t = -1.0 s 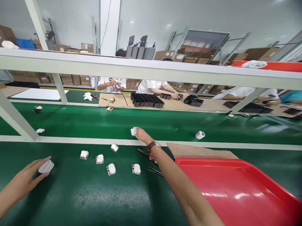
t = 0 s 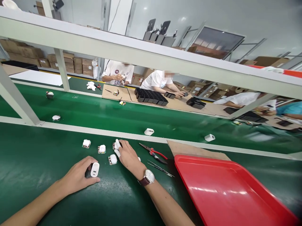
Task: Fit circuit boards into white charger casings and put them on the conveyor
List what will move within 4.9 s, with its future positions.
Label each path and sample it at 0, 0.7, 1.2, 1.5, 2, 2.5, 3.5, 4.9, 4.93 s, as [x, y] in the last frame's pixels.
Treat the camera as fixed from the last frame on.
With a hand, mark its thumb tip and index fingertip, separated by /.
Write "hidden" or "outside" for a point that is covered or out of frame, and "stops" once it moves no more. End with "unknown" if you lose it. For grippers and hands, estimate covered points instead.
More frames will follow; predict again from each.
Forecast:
white charger casing: [95, 169] [89, 169] [99, 165] [96, 166] [95, 168] [94, 168] [96, 172] [107, 144] [106, 137]
white-topped circuit board: [116, 146] [108, 164] [105, 168] [102, 170] [101, 171] [101, 172] [101, 173] hidden hidden
left hand: [98, 177]/[97, 168] [91, 182]/[97, 157] [97, 172]/[98, 161] [98, 173]/[101, 162] [98, 173]/[101, 164] [98, 174]/[102, 163] [96, 180]/[103, 167] [100, 148]/[100, 150] [99, 141]/[98, 143]
right hand: [118, 150]/[115, 146] [109, 168]/[107, 155] [105, 178]/[108, 162] [107, 177]/[105, 164] [107, 177]/[102, 167] [107, 178]/[102, 170] [102, 180]/[97, 175] [112, 165]/[114, 160] [113, 165]/[114, 162]

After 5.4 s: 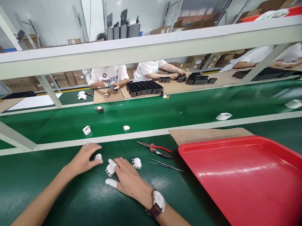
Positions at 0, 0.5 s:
left hand: [99, 156]/[100, 147] [89, 171]/[89, 155]
right hand: [109, 177]/[111, 166] [124, 131]/[125, 127]

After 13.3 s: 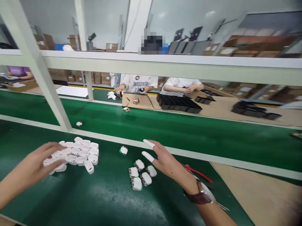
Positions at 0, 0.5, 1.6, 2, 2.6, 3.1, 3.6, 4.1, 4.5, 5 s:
white charger casing: [89, 166] [94, 170] [118, 174] [118, 171] [120, 166] [117, 170] [112, 173] [118, 177] [120, 179] [121, 182]
white-topped circuit board: [79, 124] [79, 124] [79, 124] [100, 131] [120, 172] [124, 176] [126, 178] [121, 186] [120, 186] [118, 188]
left hand: [64, 159]/[68, 147] [97, 175]/[98, 171] [115, 178]/[118, 177] unknown
right hand: [146, 153]/[143, 140] [164, 178]/[159, 173] [128, 156]/[125, 149] [100, 131]/[105, 128] [134, 184]/[130, 174] [134, 181]/[128, 173] [136, 180]/[133, 169] [132, 187]/[128, 177] [128, 189]/[124, 179] [124, 192]/[120, 178]

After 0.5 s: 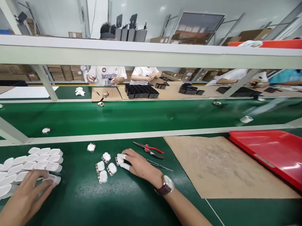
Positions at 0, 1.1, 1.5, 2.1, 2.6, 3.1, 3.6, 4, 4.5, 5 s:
white charger casing: [53, 180] [82, 174] [79, 172] [73, 169] [75, 172] [70, 178] [74, 180] [72, 181] [72, 185] [72, 182]
white-topped circuit board: [46, 131] [46, 131] [71, 133] [94, 168] [98, 171] [98, 173] [94, 183] stops
left hand: [51, 186]/[54, 181] [79, 179]/[82, 177] unknown
right hand: [123, 163]/[119, 160] [91, 153]/[89, 147] [63, 135]/[69, 130] [97, 179]/[92, 171] [95, 176]/[88, 171] [93, 176]/[87, 167] [89, 184]/[82, 176] [86, 187]/[80, 179] [82, 192]/[77, 180] [89, 185]/[79, 184]

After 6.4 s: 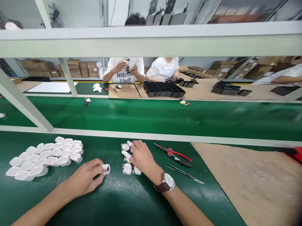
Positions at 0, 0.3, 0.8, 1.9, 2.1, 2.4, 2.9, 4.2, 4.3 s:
white charger casing: [106, 169] [99, 123] [107, 127] stops
white charger casing: [76, 158] [76, 158] [75, 157] [104, 172] [104, 172] [105, 173] [106, 172] [111, 171] [110, 165]
white-topped circuit board: [126, 147] [111, 155] [111, 158] [109, 170] [107, 171] [107, 170] [105, 171] hidden hidden
left hand: [102, 169]/[104, 172] [100, 125]/[100, 126] [74, 162]/[76, 162] [107, 176]/[108, 163] [107, 176]/[109, 163] [107, 176]/[110, 164] [105, 178]/[106, 163] [109, 169]/[108, 172] [109, 162]/[107, 165]
right hand: [129, 151]/[129, 149] [117, 157]/[116, 157] [117, 163]/[112, 161] [119, 177]/[114, 178] [118, 177]/[113, 178] [118, 177]/[111, 178] [108, 179]/[104, 171] [130, 159]/[125, 152] [132, 159]/[126, 152]

